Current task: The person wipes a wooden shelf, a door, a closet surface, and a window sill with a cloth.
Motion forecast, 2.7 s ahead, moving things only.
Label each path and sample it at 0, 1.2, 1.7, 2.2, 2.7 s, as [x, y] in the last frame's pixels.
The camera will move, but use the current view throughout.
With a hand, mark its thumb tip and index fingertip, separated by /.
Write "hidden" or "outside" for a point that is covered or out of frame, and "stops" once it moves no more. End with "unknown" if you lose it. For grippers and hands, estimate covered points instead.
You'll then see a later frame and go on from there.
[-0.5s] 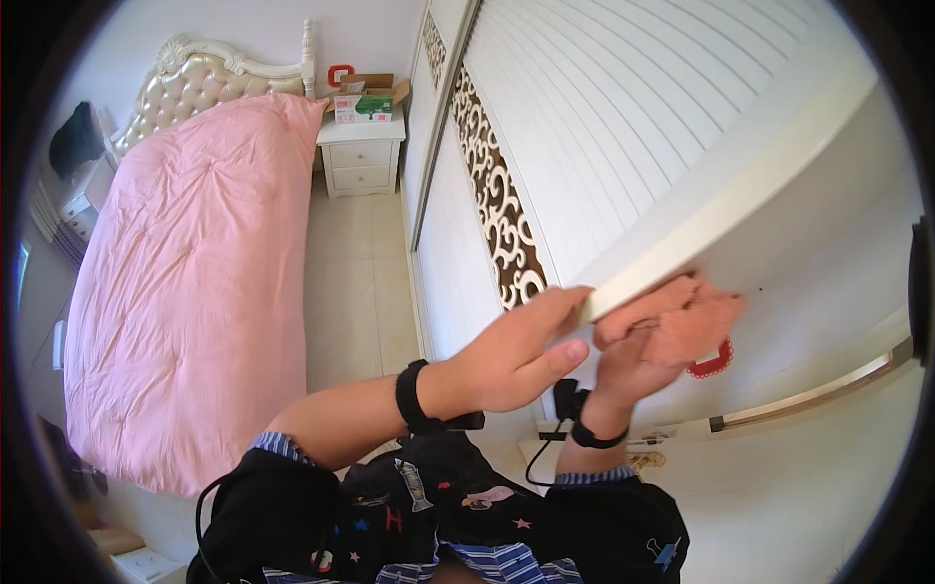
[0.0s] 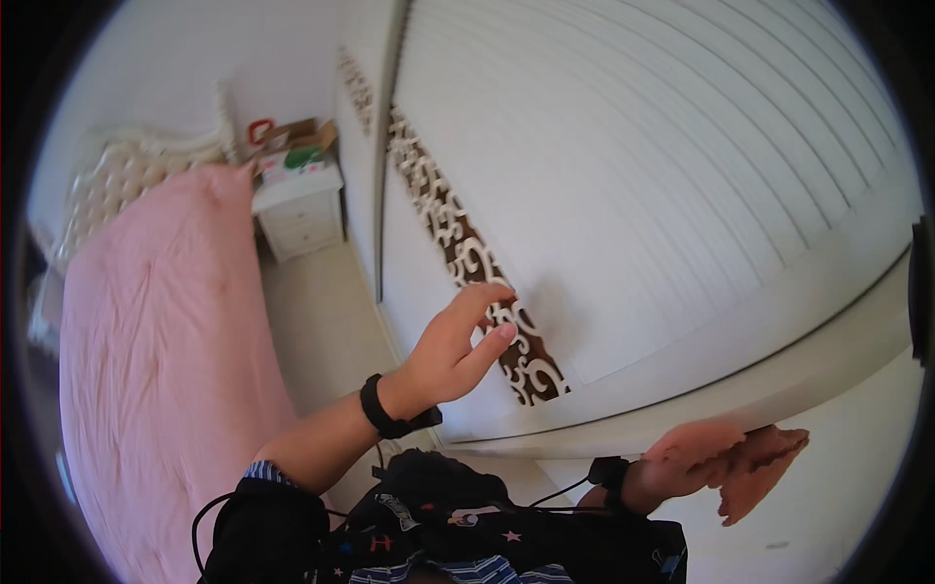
orange cleaning cloth: [738, 461] [463, 34] [534, 108] [872, 451] [569, 493]
left hand: [506, 328]/[516, 292] [443, 187]/[464, 151] [447, 195]/[468, 152] [455, 188]/[467, 141] [571, 400]/[628, 373]
right hand: [723, 433]/[777, 420] [448, 44]/[453, 39] [548, 120]/[553, 91] [843, 430]/[855, 445] [566, 451]/[583, 446]

